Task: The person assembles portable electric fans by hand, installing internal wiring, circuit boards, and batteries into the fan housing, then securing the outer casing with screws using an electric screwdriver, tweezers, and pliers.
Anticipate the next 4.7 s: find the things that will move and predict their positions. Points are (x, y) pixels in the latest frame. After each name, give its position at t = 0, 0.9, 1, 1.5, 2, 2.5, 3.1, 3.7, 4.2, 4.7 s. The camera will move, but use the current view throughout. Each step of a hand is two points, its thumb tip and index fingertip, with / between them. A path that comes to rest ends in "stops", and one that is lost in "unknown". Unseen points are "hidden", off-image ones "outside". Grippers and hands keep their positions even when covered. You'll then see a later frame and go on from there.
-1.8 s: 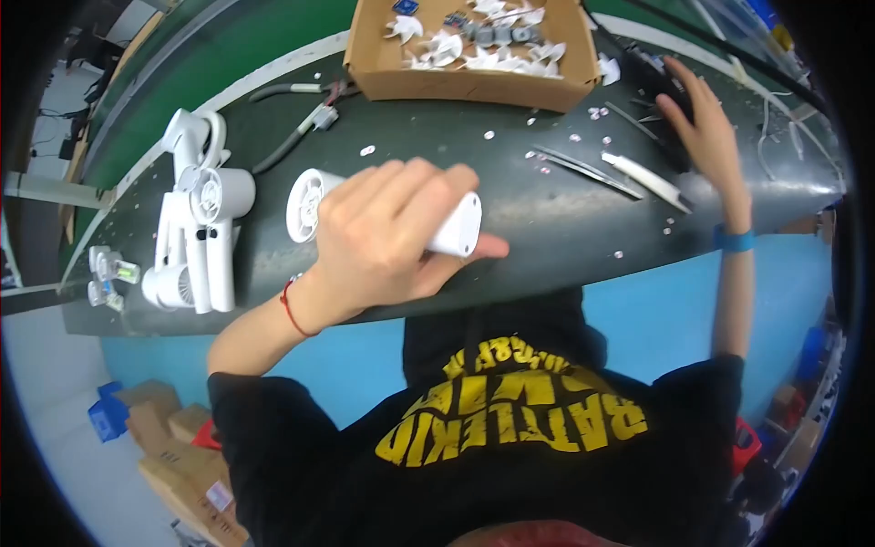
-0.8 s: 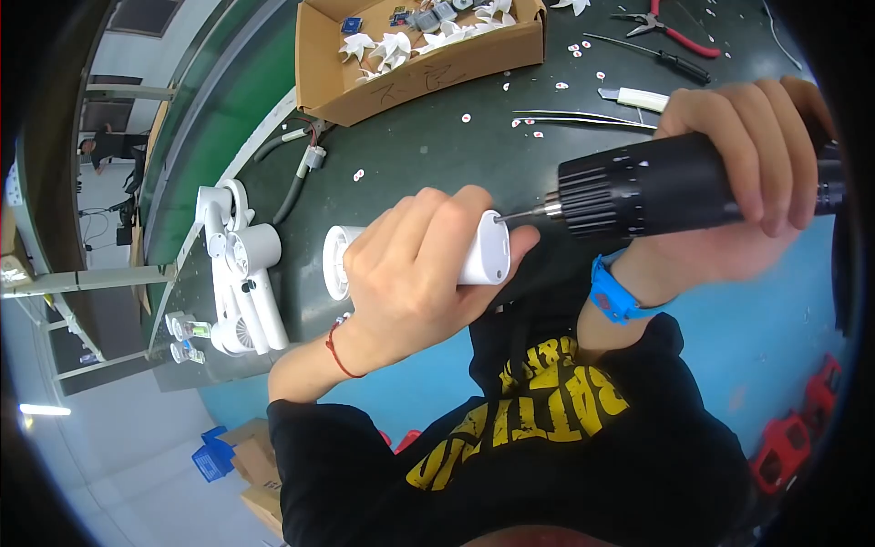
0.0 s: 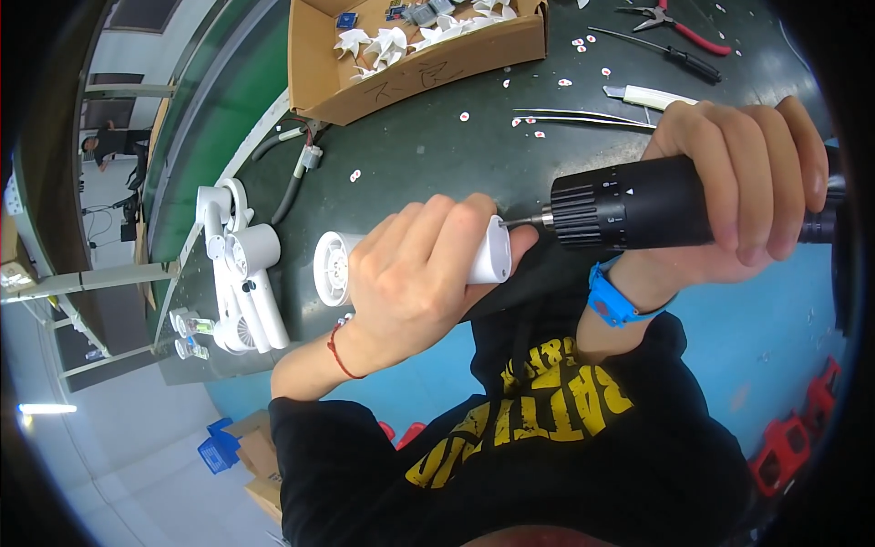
white handheld fan: (413, 260) (392, 214) (395, 214) (400, 222) (398, 218) (404, 228) (398, 218) (398, 238) (403, 243) (420, 239)
black electric screwdriver: (670, 202) (702, 177) (699, 177) (681, 195) (689, 186) (692, 180) hidden (746, 33) stops
white fan handle cover: hidden hidden hidden hidden hidden hidden hidden (441, 227) (462, 229) (579, 160)
left hand: (514, 239)/(480, 214) (481, 183)/(480, 156) (486, 182)/(479, 147) (499, 185)/(474, 146) (493, 183)/(474, 149) (501, 201)/(501, 186) (500, 240)/(489, 144) (427, 255)/(393, 212) (420, 258)/(396, 217) (422, 267)/(406, 209)
right hand: (808, 156)/(804, 192) (828, 234)/(789, 137) (824, 220)/(791, 139) (816, 194)/(784, 161) (818, 192)/(785, 165) (818, 221)/(771, 136) unknown

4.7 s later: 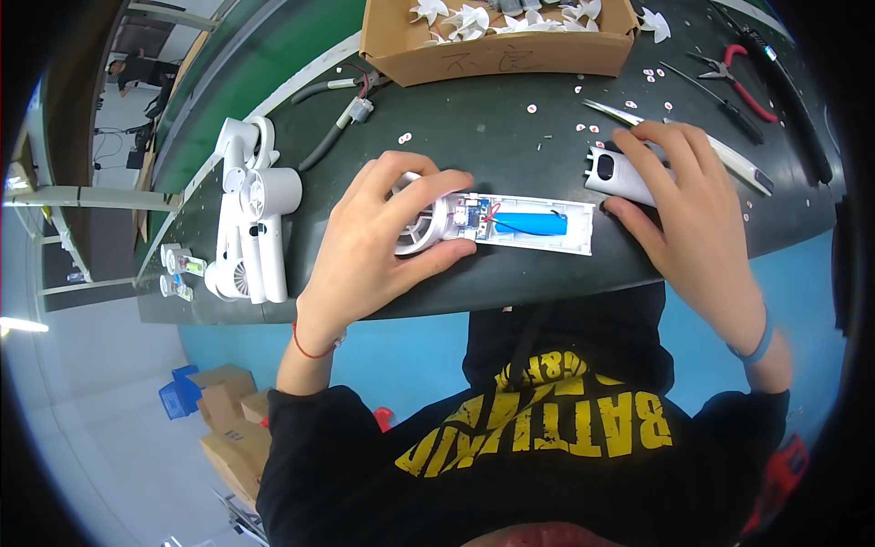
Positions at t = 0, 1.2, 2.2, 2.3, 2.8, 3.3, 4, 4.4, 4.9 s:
white handheld fan: (462, 217) (468, 214) (461, 240) (450, 241) (442, 241) (445, 237) (443, 247) (448, 207) (451, 236)
small black-handled screwdriver: (734, 116) (734, 116) hidden hidden (679, 137) (607, 173) (569, 257) (586, 261) (527, 303)
left hand: (453, 248)/(456, 184) (461, 246)/(465, 197) (459, 273)/(456, 217) (458, 273)/(454, 221) (459, 270)/(451, 223) (462, 269)/(453, 218) (469, 291)/(455, 230) (494, 270)/(456, 222) (475, 286)/(446, 258)
right hand: (631, 201)/(630, 144) (590, 250)/(556, 196) (724, 98)/(710, 73) (684, 173)/(654, 137) (653, 151)/(626, 132) (668, 11)/(678, 202) (556, 136)/(522, 314) (447, 21)/(508, 194) (350, 187)/(489, 275)

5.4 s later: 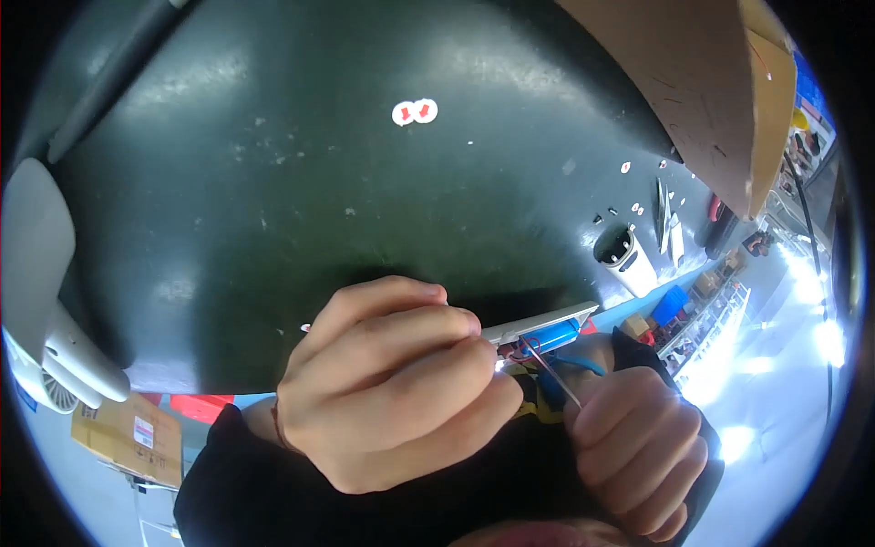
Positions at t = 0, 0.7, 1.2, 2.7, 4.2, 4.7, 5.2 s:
white handheld fan: (500, 345) (473, 337) (491, 334) (506, 327) (471, 330) (502, 344) (458, 349)
small black-handled screwdriver: (580, 406) (568, 432) (558, 433) (547, 428) (566, 404) (599, 397) (734, 248)
left hand: (487, 374)/(488, 380) (464, 355)/(471, 344) (482, 361)/(498, 311) (461, 377)/(482, 364) (471, 376)/(459, 359) (501, 386)/(493, 378) (475, 374)/(478, 375)
right hand: (646, 512)/(659, 468) (607, 517)/(590, 488) (583, 479)/(573, 445) (614, 546)/(621, 479) (660, 490)/(631, 465) (726, 464)/(672, 449) (700, 295)/(694, 271)

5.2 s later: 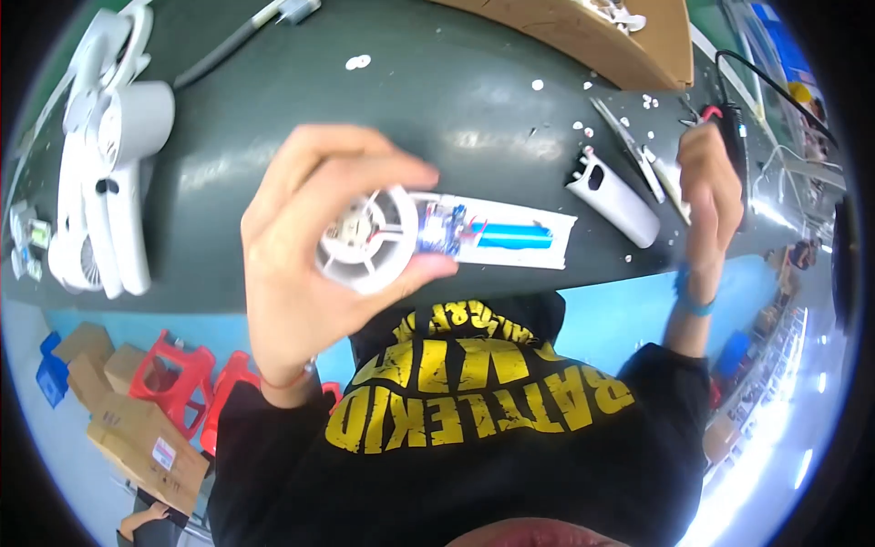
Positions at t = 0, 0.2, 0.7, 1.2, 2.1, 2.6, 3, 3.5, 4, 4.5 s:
white handheld fan: (427, 228) (422, 205) (429, 202) (428, 200) (411, 207) (412, 200) (416, 201) (411, 205) (417, 207) (442, 192)
white fan handle cover: (615, 200) (615, 200) (664, 195) (510, 217) (475, 210) (500, 196) (503, 199) (491, 201) (485, 212) (518, 230)
small black-handled screwdriver: (700, 130) (681, 136) (675, 129) (670, 122) stops
small white fan button: hidden hidden hidden hidden (463, 203) (470, 185) (478, 191) (462, 191) hidden hidden
left hand: (457, 281)/(443, 245) (446, 243)/(430, 207) (458, 228)/(439, 187) (445, 227)/(425, 183) (459, 224)/(442, 153) (439, 208)/(413, 130) (425, 201)/(399, 131) (452, 224)/(424, 132) (434, 177)/(405, 106) (406, 216)/(369, 136)
right hand: (694, 192)/(691, 191) (672, 141)/(674, 132) (678, 217)/(672, 158) (534, 238)/(502, 195) (503, 234)/(470, 182) (561, 193)/(525, 194) (555, 211)/(533, 203) (543, 205)/(535, 218) (476, 219)/(492, 236) (513, 255)/(501, 249)

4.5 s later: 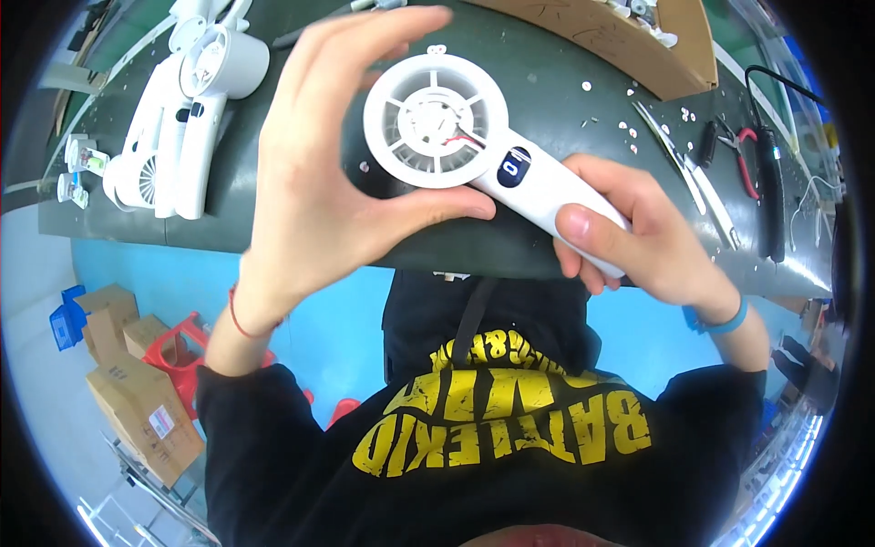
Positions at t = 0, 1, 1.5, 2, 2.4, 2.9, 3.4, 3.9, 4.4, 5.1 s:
white handheld fan: (489, 155) (540, 220) (520, 208) (536, 205) (523, 207) (518, 199) (511, 207) (518, 221) (508, 220) (502, 218)
white fan handle cover: (558, 202) (588, 255) (575, 245) (664, 216) (654, 207) (586, 257) (552, 246) (559, 251) (546, 243) (563, 264)
left hand: (456, 165)/(432, 92) (529, 218)/(520, 149) (512, 226)/(504, 154) (509, 210)/(493, 130) (489, 218)/(477, 135) (480, 222)/(473, 137) (486, 251)/(490, 163) (488, 212)/(480, 139) (497, 207)/(491, 145) (483, 201)/(476, 135)
right hand: (552, 225)/(543, 232) (562, 286)/(554, 242) (563, 282)/(568, 203) (674, 191)/(650, 203) (651, 183)/(620, 188) (582, 293)/(597, 216) (538, 284)/(562, 220) (540, 280)/(571, 215) (535, 259)/(565, 210) (584, 277)/(565, 297)

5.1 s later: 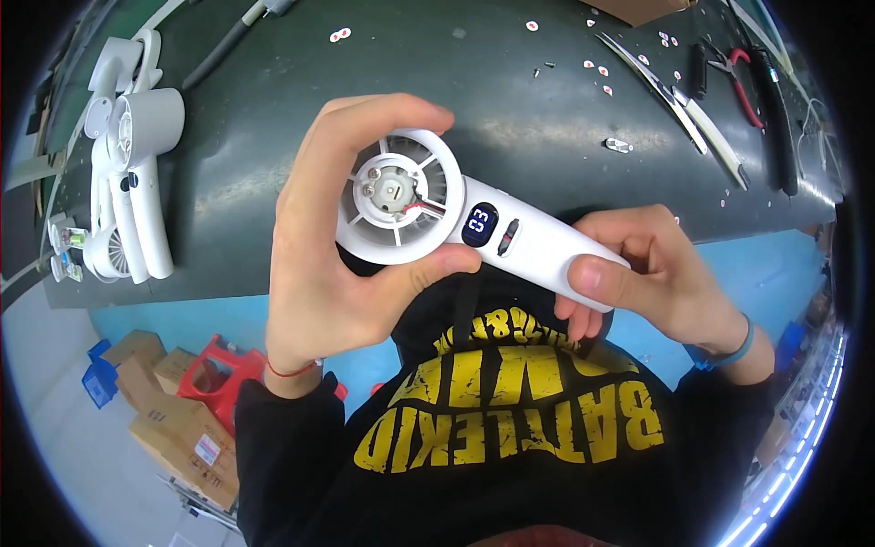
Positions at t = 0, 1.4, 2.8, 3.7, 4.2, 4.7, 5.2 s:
white handheld fan: (458, 216) (448, 146) (517, 115) (487, 112) (505, 128) (547, 136) (547, 136)
white fan handle cover: (544, 253) (470, 256) (533, 215) (514, 206) (520, 224) (564, 234) (551, 230)
small white fan button: (618, 145) (623, 164) (583, 169) (573, 174) (579, 191) (564, 218) (560, 211)
left hand: (430, 203)/(410, 123) (549, 281)/(528, 168) (562, 203)/(562, 113) (548, 175)/(541, 130) (554, 218)/(546, 127) (591, 267)/(574, 119) (593, 231)/(564, 98)
right hand: (569, 271)/(554, 287) (620, 174)/(620, 156) (583, 196)/(578, 157) (581, 195)/(577, 161) (587, 197)/(589, 163) (592, 212)/(588, 191) (596, 204)/(581, 184)

